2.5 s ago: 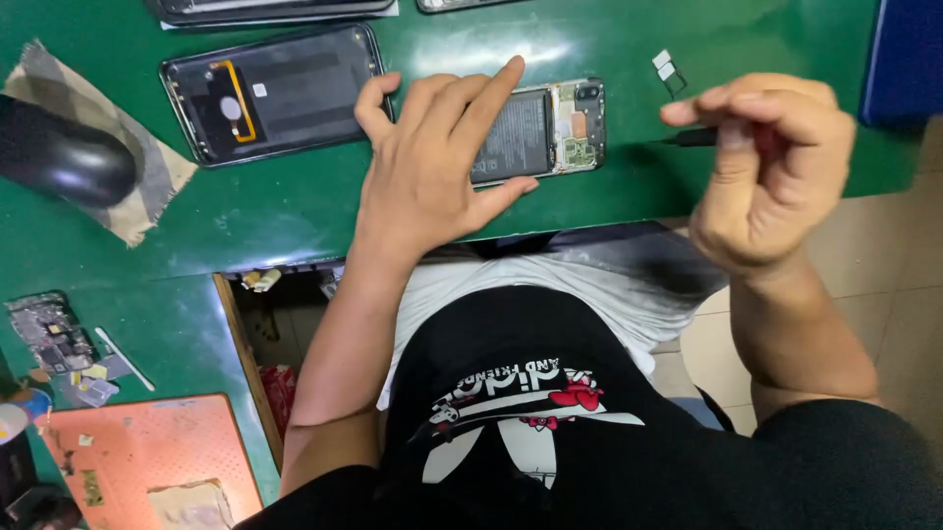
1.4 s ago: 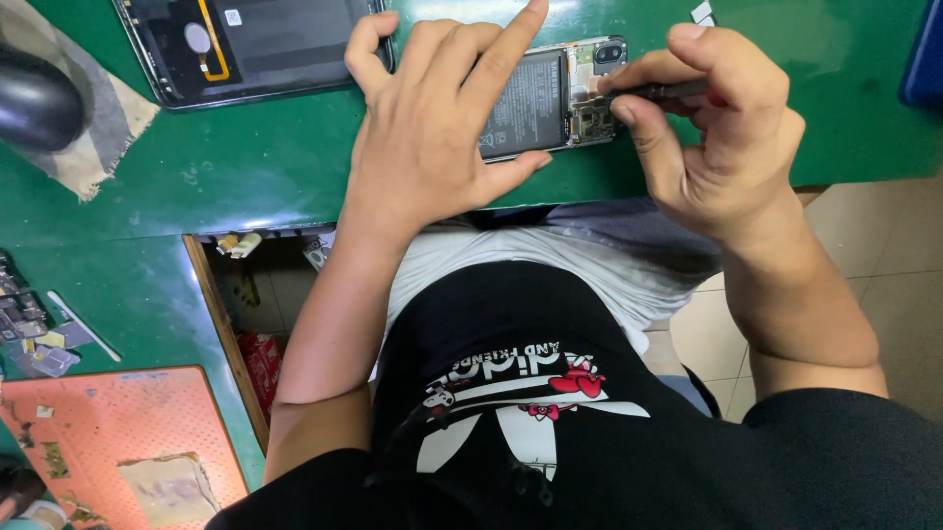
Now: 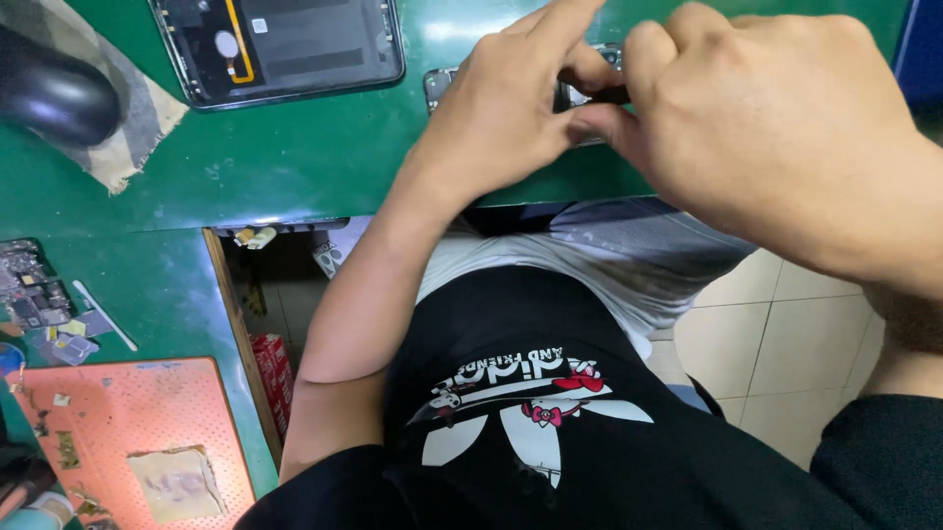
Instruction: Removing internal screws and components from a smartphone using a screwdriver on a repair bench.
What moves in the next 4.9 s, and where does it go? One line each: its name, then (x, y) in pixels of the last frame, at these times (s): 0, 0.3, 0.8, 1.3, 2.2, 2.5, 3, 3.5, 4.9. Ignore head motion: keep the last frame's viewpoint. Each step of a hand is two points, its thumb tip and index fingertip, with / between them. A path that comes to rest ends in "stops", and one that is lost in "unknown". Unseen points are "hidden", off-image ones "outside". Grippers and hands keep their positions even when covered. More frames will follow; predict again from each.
black precision screwdriver: (613, 94) hidden hidden hidden hidden (614, 58) (642, 76) (592, 94) (660, 112)
phone back cover with orange flex cable: (277, 32) (277, 32) (277, 32) (273, 33) (322, 31) (496, 2) (505, 11) (515, 29) (515, 29)
left hand: (608, 135)/outside (550, 179)/(550, 10) (533, 194)/(547, 66) (401, 68)/outside (393, 76)/(417, 67) (558, 78)/(559, 71) (509, 81)/(536, 53) (554, 147)/(550, 129) (574, 110)/(566, 140)
right hand: (584, 119)/(689, 94) (614, 101)/(696, 89) (617, 137)/(675, 160) (622, 135)/(681, 170) (661, 141)/(657, 149) (659, 137)/(664, 165) (598, 142)/(668, 131) (649, 108)/(671, 123) (673, 115)/(717, 107)

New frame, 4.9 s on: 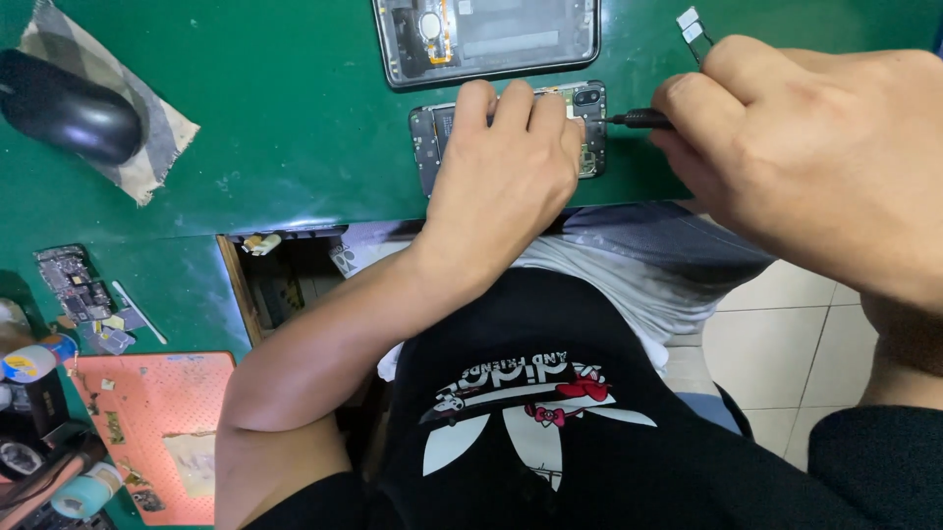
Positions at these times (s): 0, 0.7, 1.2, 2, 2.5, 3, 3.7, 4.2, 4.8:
black precision screwdriver: (642, 119) (659, 124) (639, 113) (596, 90) (580, 85) (575, 82) (583, 73) (575, 67) (681, 87)
right hand: (655, 122)/(702, 113) (672, 121)/(695, 103) (651, 112)/(684, 95) (608, 86)/(637, 67) (639, 93)/(634, 80) (586, 70)/(637, 45) (586, 116)/(642, 30) (670, 41)/(661, 60) (703, 79)/(756, 76)

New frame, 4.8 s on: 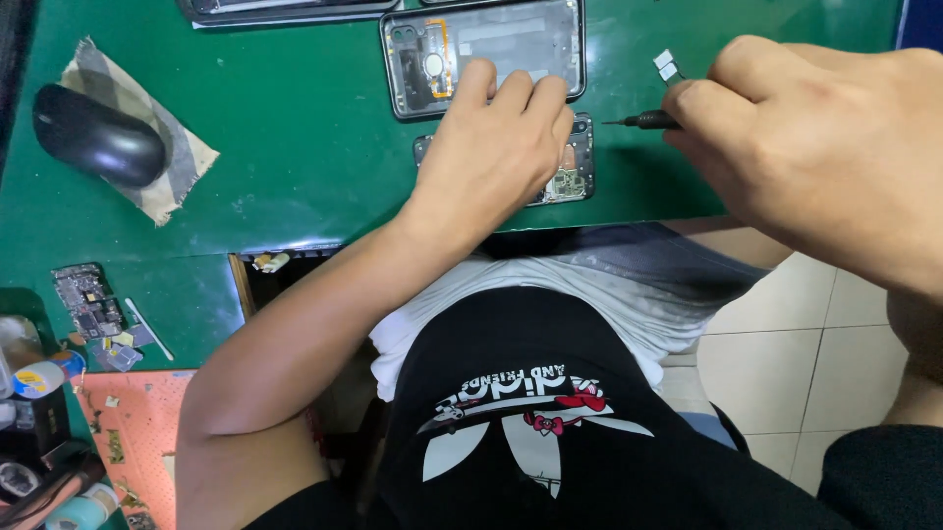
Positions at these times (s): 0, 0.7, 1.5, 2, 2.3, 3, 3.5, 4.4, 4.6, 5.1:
black precision screwdriver: (653, 121) (597, 118) hidden hidden hidden hidden (584, 114) (609, 133) (598, 142) (592, 142)
left hand: (574, 138)/(534, 131) (543, 111)/(528, 134) (477, 26)/(487, 49) (530, 221)/(512, 121) (526, 217)/(494, 153) (522, 215)/(486, 156) (523, 218)/(489, 150) (560, 96)/(554, 118) (561, 90)/(552, 108) (577, 95)/(558, 110)
right hand: (672, 114)/(717, 112) (622, 111)/(667, 123) (638, 102)/(628, 103) (615, 121)/(611, 113) (602, 112)/(604, 97) (629, 113)/(609, 108) (581, 145)/(596, 66) (667, 221)/(687, 151) (694, 146)/(686, 165) (664, 141)/(672, 163)

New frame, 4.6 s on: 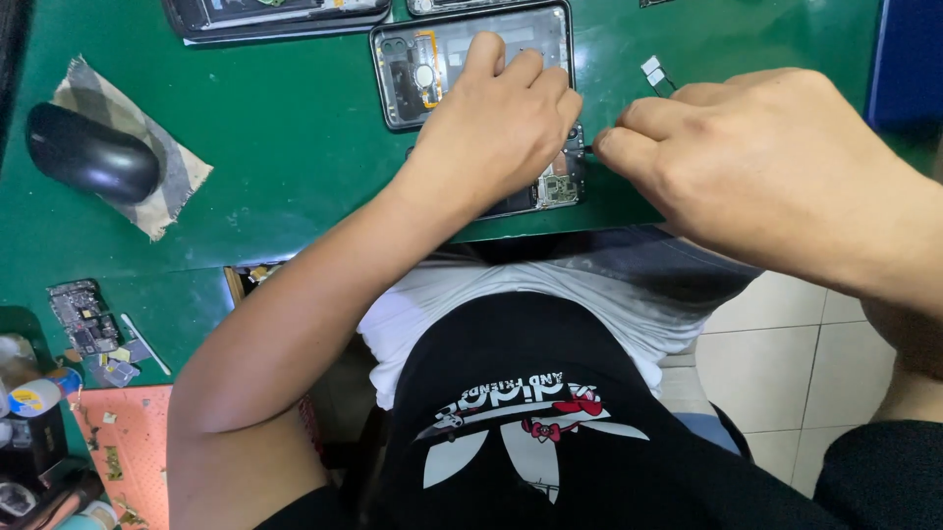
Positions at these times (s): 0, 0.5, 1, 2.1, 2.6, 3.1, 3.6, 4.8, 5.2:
black precision screwdriver: (588, 149) (581, 149) hidden hidden (576, 141) (669, 139) (631, 127) (598, 121) (607, 113)
left hand: (550, 98)/(542, 116) (566, 102)/(548, 117) (485, 35)/(488, 48) (532, 154)/(531, 157) (541, 140)/(531, 154) (576, 135)/(568, 151) (534, 95)/(538, 104) (497, 218)/(485, 162) (481, 195)/(484, 171)
right hand: (682, 150)/(674, 169) (652, 146)/(660, 168) (587, 153)/(668, 160) (642, 145)/(631, 152) (620, 191)/(608, 133) (692, 140)/(671, 122) (659, 135)/(656, 117) (637, 121)/(633, 118) (615, 127)/(617, 67)

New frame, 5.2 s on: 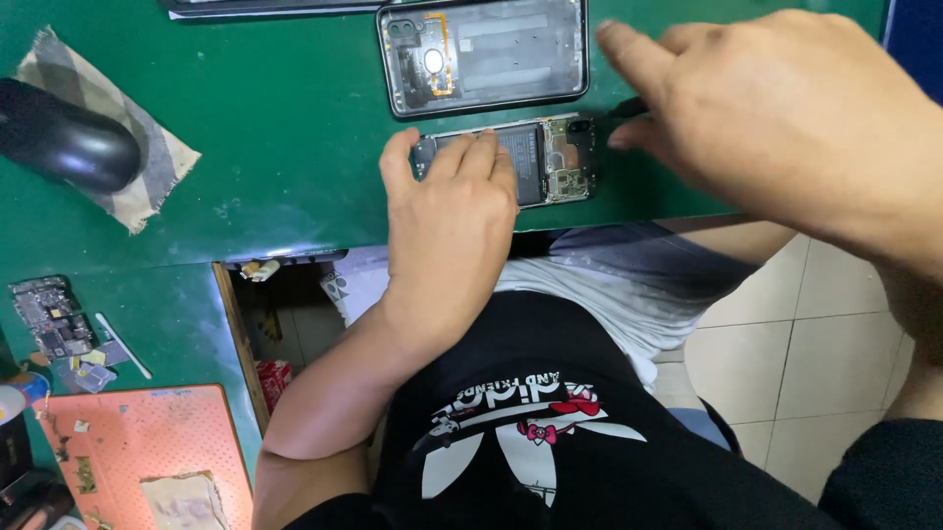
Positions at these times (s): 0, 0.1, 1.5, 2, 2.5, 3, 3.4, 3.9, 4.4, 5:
black precision screwdriver: (629, 109) (613, 114) (621, 114) (666, 132) (650, 150) (623, 153) (618, 150) (614, 145) (600, 147) (607, 149)
left hand: (494, 191)/(497, 167) (489, 189)/(499, 163) (590, 128)/(571, 138) (604, 115)/(603, 131) (586, 82)/(596, 67) (469, 45)/(487, 63) (511, 220)/(512, 167) (506, 200)/(516, 171) (535, 228)/(521, 164) (541, 237)/(520, 163)
right hand: (636, 123)/(641, 61) (667, 109)/(596, 68) (668, 227)/(684, 120) (687, 187)/(722, 141) (714, 161)/(692, 154) (680, 153)/(673, 164) (653, 146)/(690, 171) (632, 138)/(640, 77) (672, 238)/(645, 133) (666, 230)/(648, 137)

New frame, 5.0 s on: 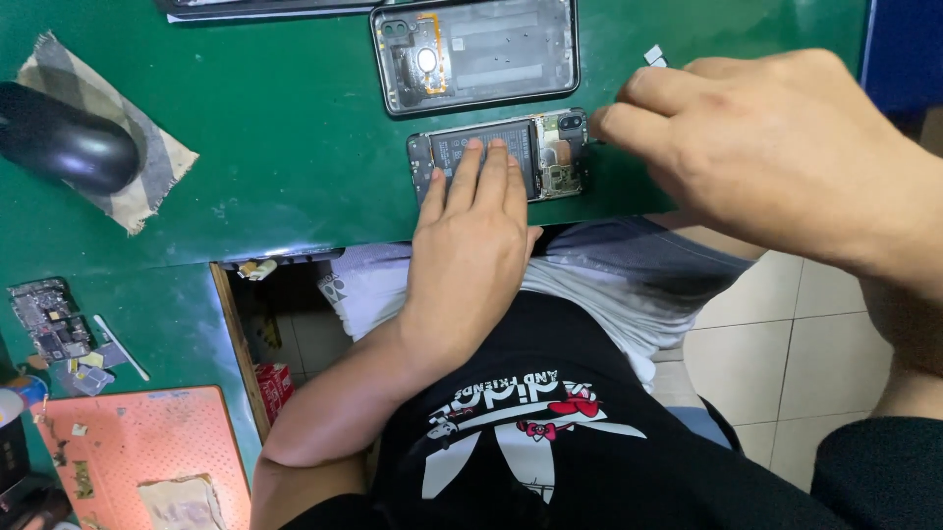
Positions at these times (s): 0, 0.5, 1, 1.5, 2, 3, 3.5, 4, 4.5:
black precision screwdriver: (598, 141) (624, 142) (689, 137) (701, 132) (697, 133) (636, 160) (623, 159) (611, 163) (595, 165)
left hand: (536, 231)/(514, 158) (571, 140)/(573, 157) (591, 137)/(586, 147) (591, 134)/(581, 151) (583, 138)/(577, 151) (521, 143)/(504, 118) (485, 210)/(481, 162) (486, 210)/(479, 162) (489, 210)/(485, 168)
right hand: (659, 221)/(638, 128) (683, 216)/(685, 155) (709, 144)/(707, 131) (697, 135)/(709, 125) (697, 135)/(714, 125) (650, 163)/(646, 157) (641, 162)/(639, 149) (603, 190)/(618, 124) (606, 172)/(650, 142)

